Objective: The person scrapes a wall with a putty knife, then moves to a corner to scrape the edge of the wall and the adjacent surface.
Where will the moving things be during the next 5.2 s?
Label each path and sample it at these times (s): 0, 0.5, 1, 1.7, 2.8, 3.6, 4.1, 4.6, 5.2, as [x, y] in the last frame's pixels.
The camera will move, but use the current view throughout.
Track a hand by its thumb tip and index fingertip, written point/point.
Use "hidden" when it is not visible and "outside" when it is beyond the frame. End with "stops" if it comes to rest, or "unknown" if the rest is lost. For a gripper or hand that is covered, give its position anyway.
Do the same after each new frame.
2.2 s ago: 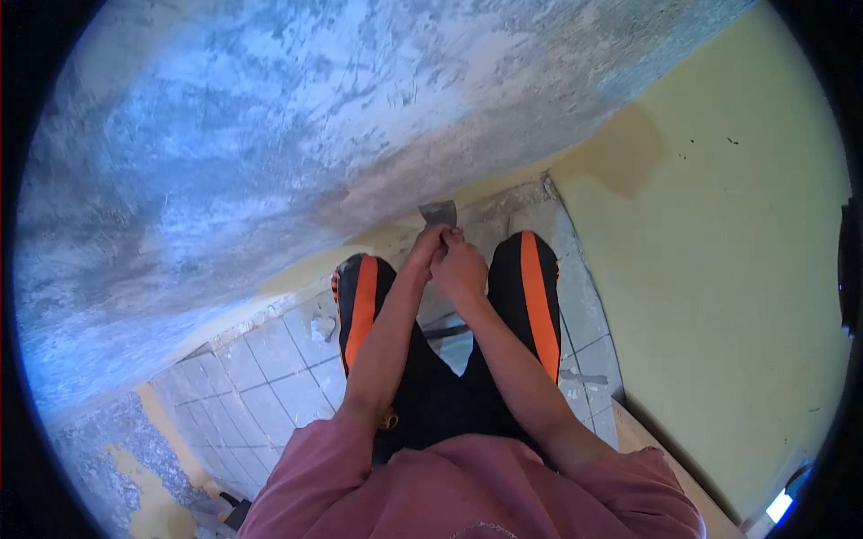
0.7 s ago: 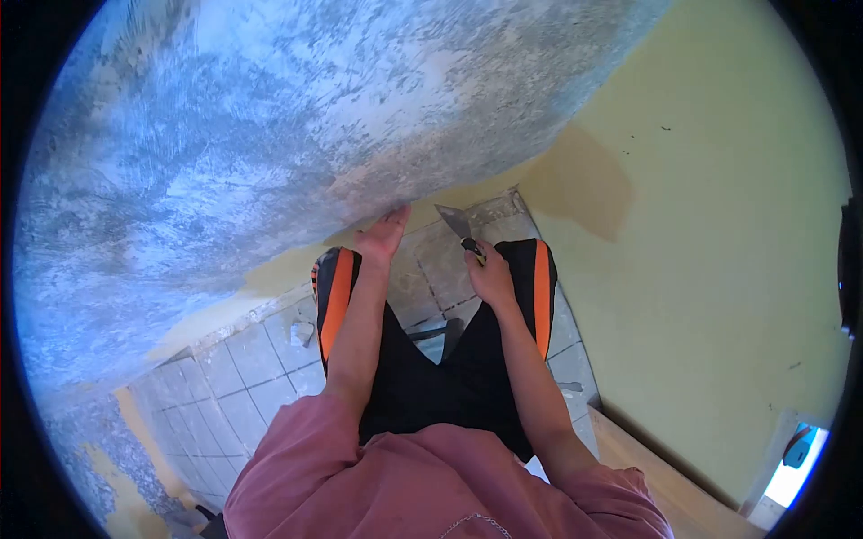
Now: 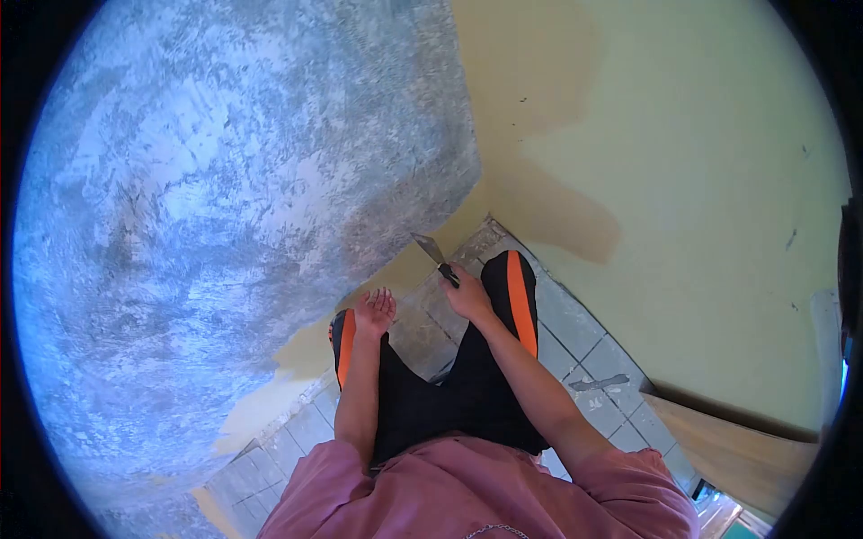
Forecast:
metal putty knife with black handle: [440, 261] [472, 263] [503, 252] [474, 216] [471, 195] stops
left hand: [367, 291]/[379, 288] [404, 270]/[414, 270] [425, 247]/[432, 249] [471, 202]/[479, 215] [468, 195]/[473, 209] [476, 193]/[478, 212] stops
right hand: [444, 280]/[454, 263] [480, 285]/[482, 265] [511, 269]/[507, 251] [478, 215]/[476, 210] [472, 198]/[474, 194] [477, 199]/[471, 195] stops

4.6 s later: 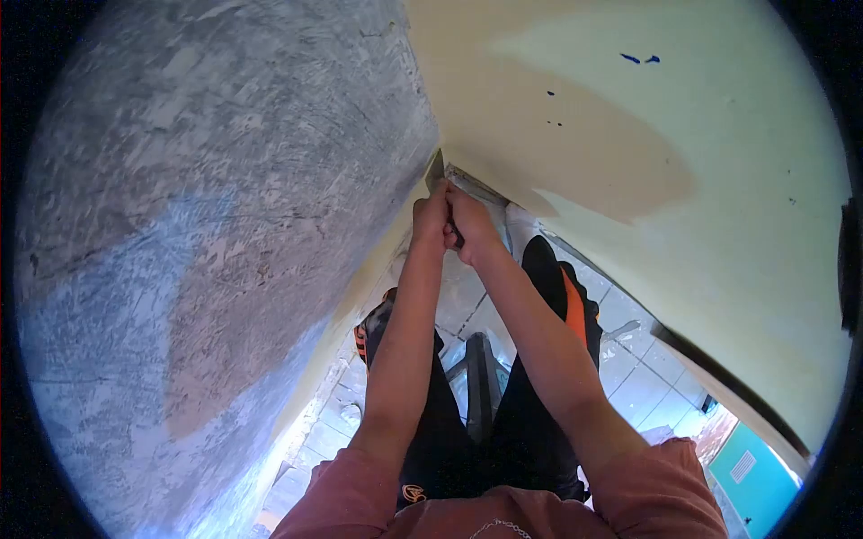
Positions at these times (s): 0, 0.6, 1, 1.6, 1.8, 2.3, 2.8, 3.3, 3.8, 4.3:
metal putty knife with black handle: [438, 179] [437, 181] [437, 183] [441, 174] [437, 190] [436, 192] [435, 194] [430, 199] stops
left hand: [442, 179]/[448, 207] [444, 180]/[454, 210] [443, 182]/[454, 213] [445, 174]/[454, 201] [447, 187]/[459, 214] [445, 189]/[457, 216] [443, 193]/[456, 221] [440, 196]/[451, 225] [436, 192]/[442, 221] [437, 203]/[449, 229]
right hand: [448, 193]/[435, 184] [450, 199]/[437, 186] [453, 198]/[438, 189] [452, 188]/[440, 182] [455, 209]/[441, 196] [453, 207]/[439, 194] [453, 210]/[440, 198] [447, 211]/[434, 204] stops

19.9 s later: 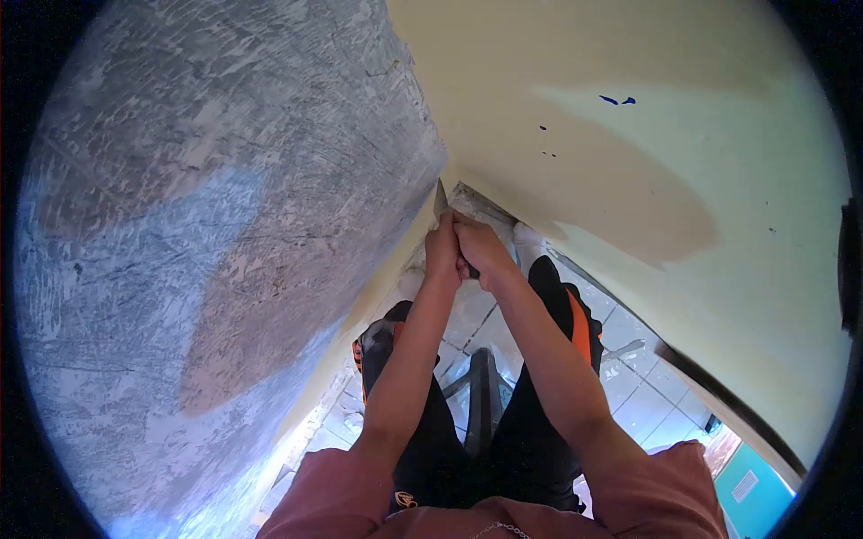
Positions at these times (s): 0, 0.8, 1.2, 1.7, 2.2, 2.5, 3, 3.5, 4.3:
right hand: [459, 226]/[443, 217] [455, 220]/[441, 212] [456, 227]/[443, 217] [455, 219]/[443, 209] [458, 222]/[448, 209] [454, 229]/[450, 214] [446, 238]/[443, 222] [446, 234]/[442, 227] [449, 230]/[444, 222]

